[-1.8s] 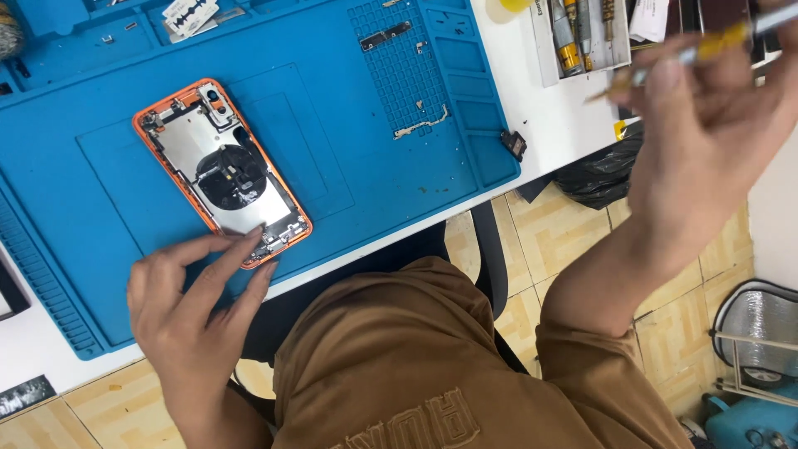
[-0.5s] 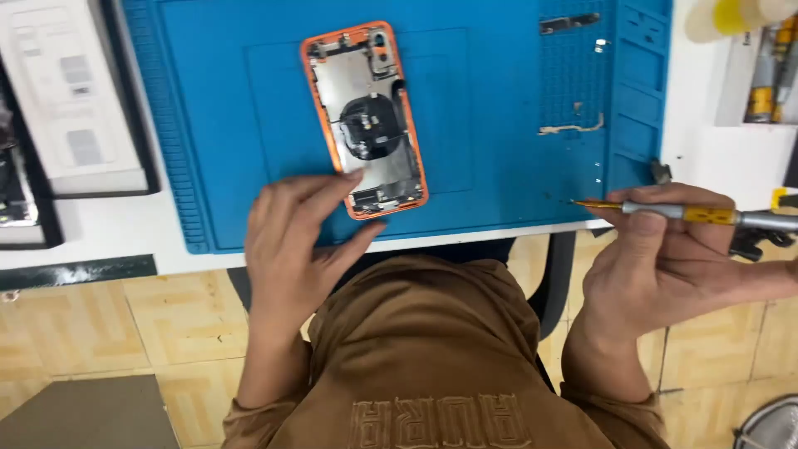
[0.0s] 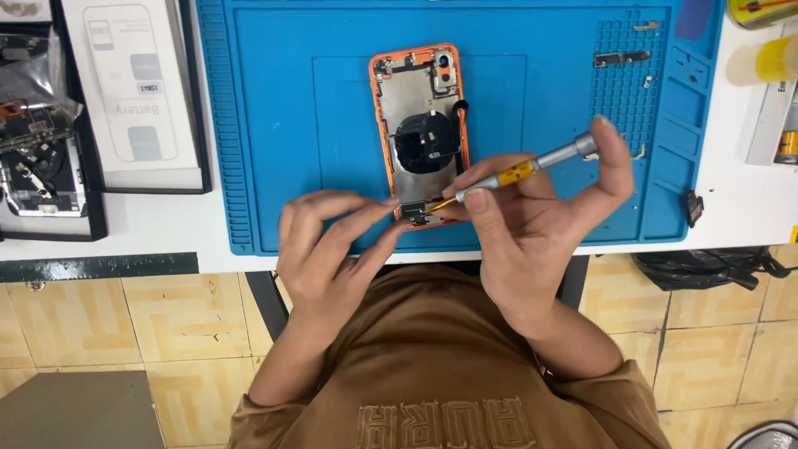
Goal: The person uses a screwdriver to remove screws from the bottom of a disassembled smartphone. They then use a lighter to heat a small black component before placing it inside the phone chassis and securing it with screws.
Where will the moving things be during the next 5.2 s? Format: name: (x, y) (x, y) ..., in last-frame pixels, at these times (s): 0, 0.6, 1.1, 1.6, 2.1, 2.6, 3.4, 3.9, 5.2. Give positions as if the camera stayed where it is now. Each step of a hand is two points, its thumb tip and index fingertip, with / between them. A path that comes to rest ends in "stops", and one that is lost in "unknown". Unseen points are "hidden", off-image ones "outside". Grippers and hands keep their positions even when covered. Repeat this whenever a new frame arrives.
silver and gold screwdriver: (517, 172) (480, 176) (475, 208) (475, 214) (478, 206) (432, 190) (394, 183) (421, 218) (387, 233)
left hand: (405, 219)/(387, 204) (398, 210)/(394, 207) (399, 213)/(394, 211) (401, 213)/(397, 209) (405, 213)/(394, 200) (391, 211)/(384, 187) (378, 204)/(371, 187) (375, 204)/(369, 186) (371, 205)/(362, 192)
right hand: (477, 188)/(589, 133) (441, 190)/(536, 138) (441, 212)/(534, 201) (437, 215)/(528, 214) (447, 214)/(536, 206) (419, 199)/(459, 169) (395, 195)/(394, 162) (411, 216)/(421, 200) (385, 241)/(401, 257)

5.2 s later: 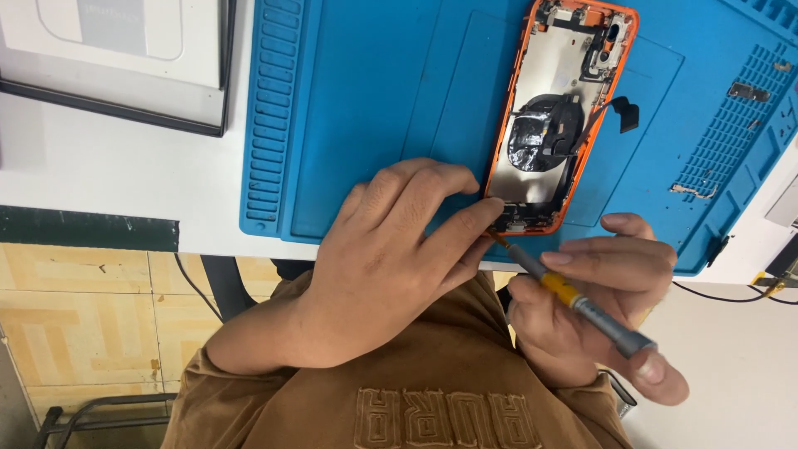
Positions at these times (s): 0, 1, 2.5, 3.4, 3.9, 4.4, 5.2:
silver and gold screwdriver: (562, 291) (642, 302) hidden hidden hidden outside outside
small black phone component: (717, 251) (717, 251) (709, 312) (574, 362) (585, 427) (506, 341) (524, 222)
left hand: (485, 219)/(491, 204) (545, 256)/(572, 242) (628, 334)/(642, 296) outside outside (612, 421)/(628, 439) (599, 329)/(603, 304)
right hand: (539, 293)/(621, 352) (748, 358)/outside (794, 339)/outside (701, 431)/(665, 404) outside outside outside

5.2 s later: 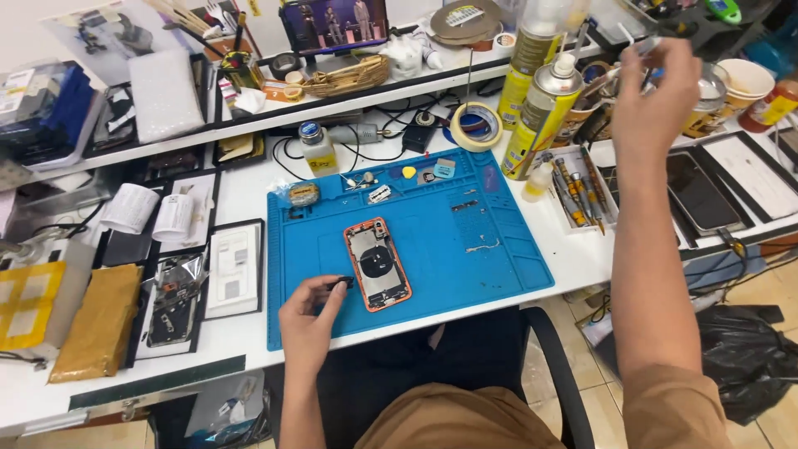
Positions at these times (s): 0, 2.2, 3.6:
small black phone component: (343, 283) (294, 377) (309, 357)
white cleaning brush: (630, 60) hidden (344, 349)
left hand: (343, 287)/(341, 279) (285, 377)/(304, 375) (290, 362)/(326, 338)

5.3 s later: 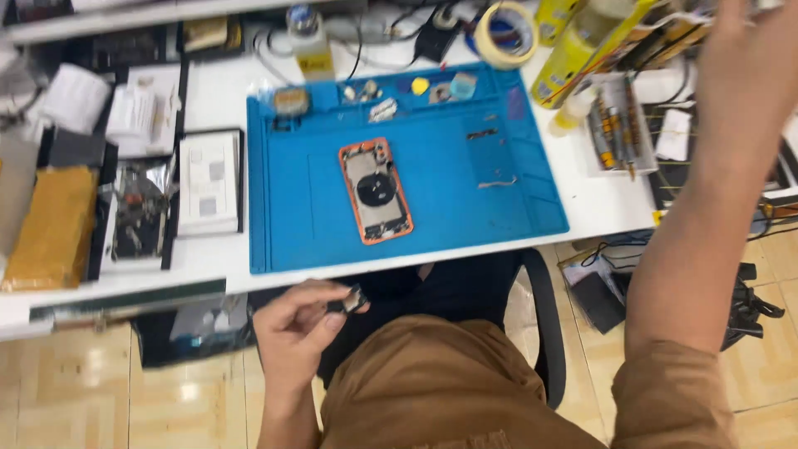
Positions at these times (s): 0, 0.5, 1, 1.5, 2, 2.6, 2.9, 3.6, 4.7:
small black phone component: (349, 301) (377, 254) (388, 218) (385, 218) (382, 222) (380, 222) (381, 223) (379, 221) hidden
left hand: (346, 311)/(345, 290) (365, 249)/(346, 201) (364, 217)/(355, 190) (364, 214)/(359, 192) (365, 214)/(360, 192) (365, 214)/(358, 192) (365, 215)/(358, 191) (364, 212)/(357, 192) (369, 199)/(372, 203)
right hand: outside (381, 236)/(374, 232) (388, 193)/(383, 191) (386, 195)/(380, 194) (379, 197)/(375, 196) (377, 199)/(374, 196) (379, 202)/(374, 198) (375, 204)/(373, 193) (395, 199)/(384, 190)

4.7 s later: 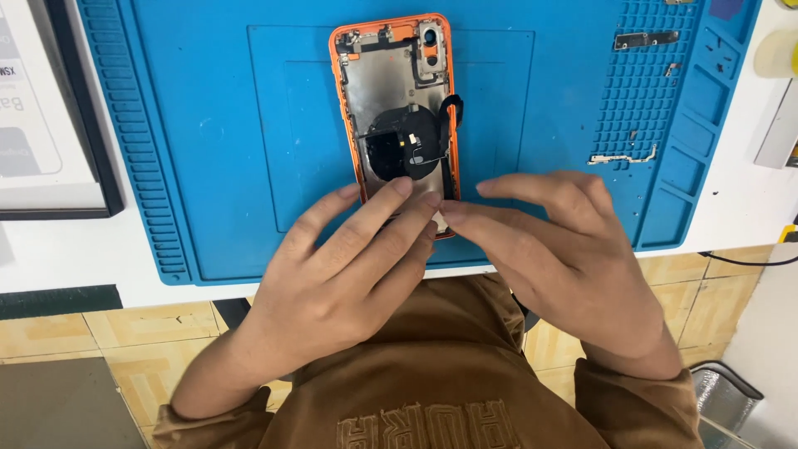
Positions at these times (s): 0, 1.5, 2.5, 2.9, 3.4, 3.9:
left hand: (425, 239)/(425, 236) (422, 236)/(414, 209) (469, 261)/(480, 254) (462, 273)/(477, 280) (451, 291)/(466, 288) (468, 277)/(473, 276)
right hand: (471, 229)/(454, 215) (446, 280)/(449, 273) (508, 318)/(496, 299) (688, 318)/(765, 323) outside outside

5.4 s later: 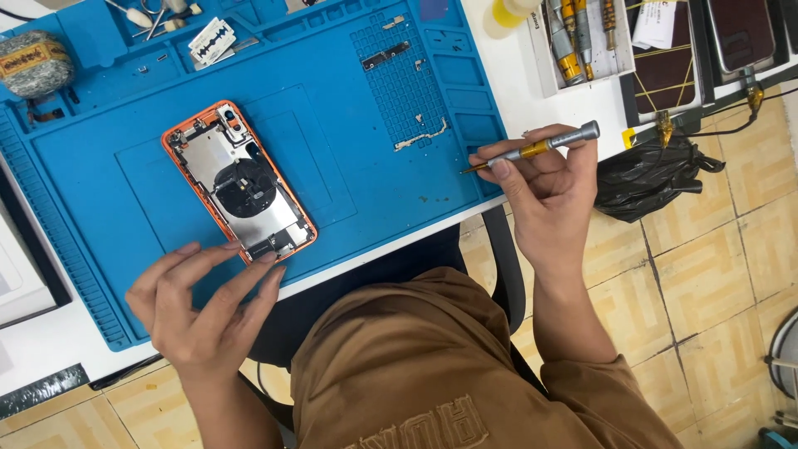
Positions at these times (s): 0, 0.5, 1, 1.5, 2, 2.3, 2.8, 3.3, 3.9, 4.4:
silver and gold screwdriver: (536, 148) (533, 149) (529, 155) (342, 197) (272, 205) (267, 205) (263, 206) (252, 201) (247, 208) (229, 229)
left hand: (281, 259)/(262, 261) (282, 258)/(260, 261) (276, 255)/(259, 255) (258, 254)/(232, 236) (256, 239)/(227, 228) (256, 234)/(230, 230) (257, 236)/(230, 230) (250, 233)/(229, 229) stops
right hand: (499, 159)/(529, 139) (497, 159)/(525, 141) (488, 165)/(527, 146) (333, 209)/(352, 181) (283, 220)/(292, 195) (277, 221)/(286, 196) (273, 222)/(282, 198) (268, 216)/(272, 191) (267, 219)/(270, 195) (259, 231)/(255, 216)

